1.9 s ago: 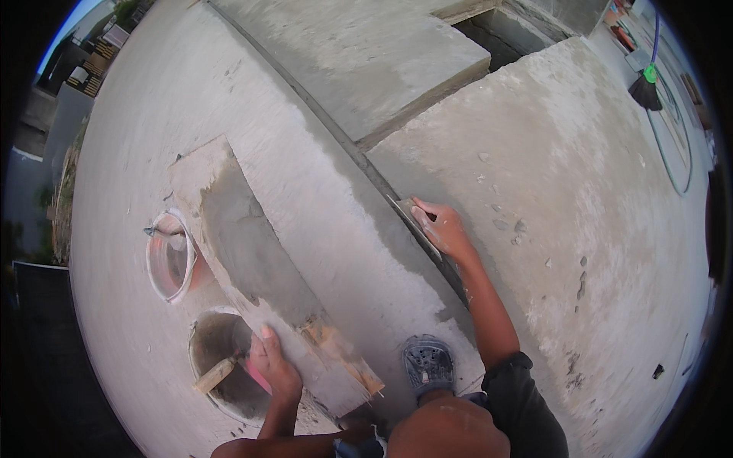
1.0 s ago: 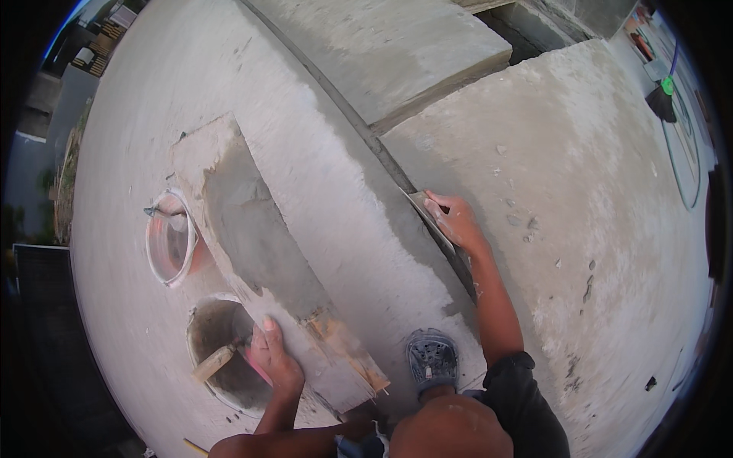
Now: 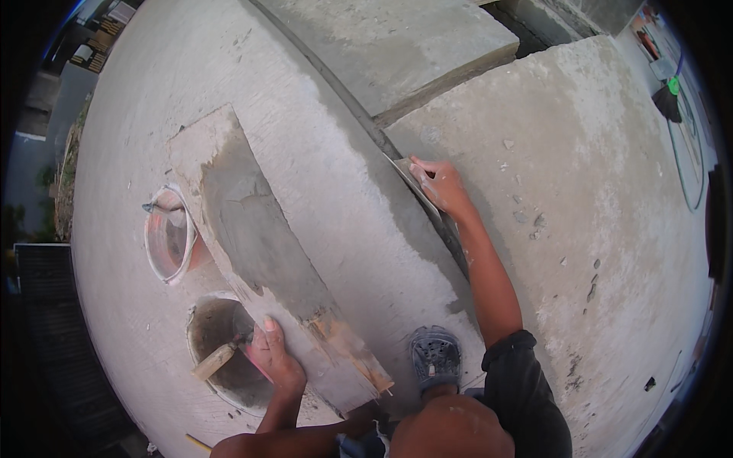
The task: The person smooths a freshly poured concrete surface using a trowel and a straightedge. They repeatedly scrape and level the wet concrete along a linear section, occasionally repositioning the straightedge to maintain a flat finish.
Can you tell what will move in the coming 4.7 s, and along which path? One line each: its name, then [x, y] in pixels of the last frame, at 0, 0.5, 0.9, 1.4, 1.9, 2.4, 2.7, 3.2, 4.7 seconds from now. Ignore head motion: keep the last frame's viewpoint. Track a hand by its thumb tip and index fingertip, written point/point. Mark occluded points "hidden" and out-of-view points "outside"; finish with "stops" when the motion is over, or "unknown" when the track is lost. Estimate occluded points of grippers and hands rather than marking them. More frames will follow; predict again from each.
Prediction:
flat metal finishing trowel: [415, 185] [415, 183] [433, 211] [405, 169] [414, 173] [442, 222] [417, 179] [445, 213] [467, 270]
right hand: [416, 169]/[415, 161] [416, 164]/[417, 158] [428, 189]/[426, 184] [401, 151]/[402, 146] [414, 156]/[412, 153] [439, 200]/[436, 194] [414, 165]/[416, 159] [441, 196]/[439, 189] [468, 255]/[466, 245]

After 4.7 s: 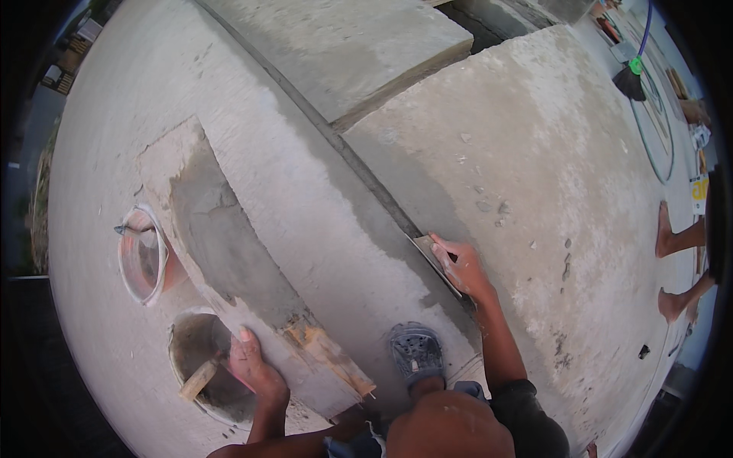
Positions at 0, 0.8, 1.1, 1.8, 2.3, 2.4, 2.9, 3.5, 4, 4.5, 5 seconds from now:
flat metal finishing trowel: [438, 263] [371, 241] [369, 218] [357, 208] [339, 247] [346, 226] [378, 248] [380, 252] [293, 237] [396, 277] [388, 251]
left hand: [240, 332]/[246, 314] [237, 331]/[247, 316] [236, 331]/[245, 315] [235, 333]/[246, 317] [237, 333]/[243, 315] [238, 332]/[244, 314] [237, 331]/[247, 317] [238, 333]/[247, 318] [256, 323]/[268, 318] [253, 330]/[262, 318] [243, 333]/[249, 316]
right hand: [436, 249]/[434, 239] [361, 247]/[375, 237] [356, 230]/[371, 222] [343, 221]/[359, 212] [339, 243]/[354, 233] [343, 235]/[359, 227] [365, 260]/[379, 251] [369, 266]/[385, 259] [289, 241]/[296, 205] [402, 260]/[388, 257] [379, 259]/[394, 249]

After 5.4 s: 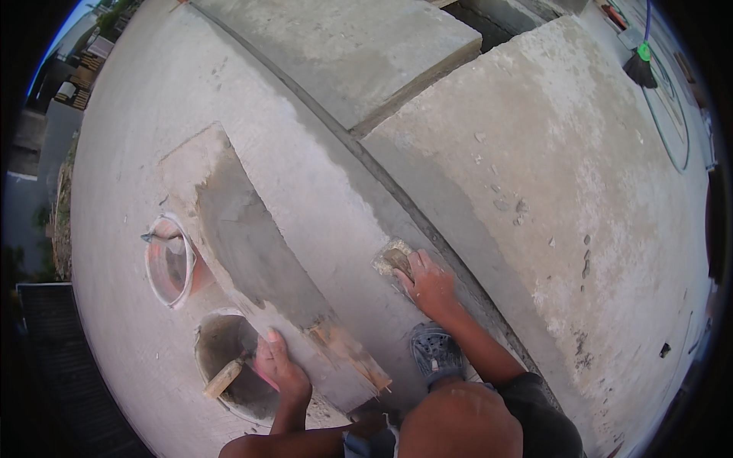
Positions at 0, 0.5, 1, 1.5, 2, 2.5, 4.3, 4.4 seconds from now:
flat metal finishing trowel: [402, 268] [410, 255] [393, 266] [379, 213] [356, 239] [394, 184] [440, 232] [434, 226]
right hand: [398, 272]/[414, 261] [401, 266]/[417, 260] [388, 268]/[403, 256] [371, 224]/[387, 215] [352, 239]/[364, 224] [390, 166]/[394, 157] [438, 215]/[437, 202] [433, 211]/[432, 198]

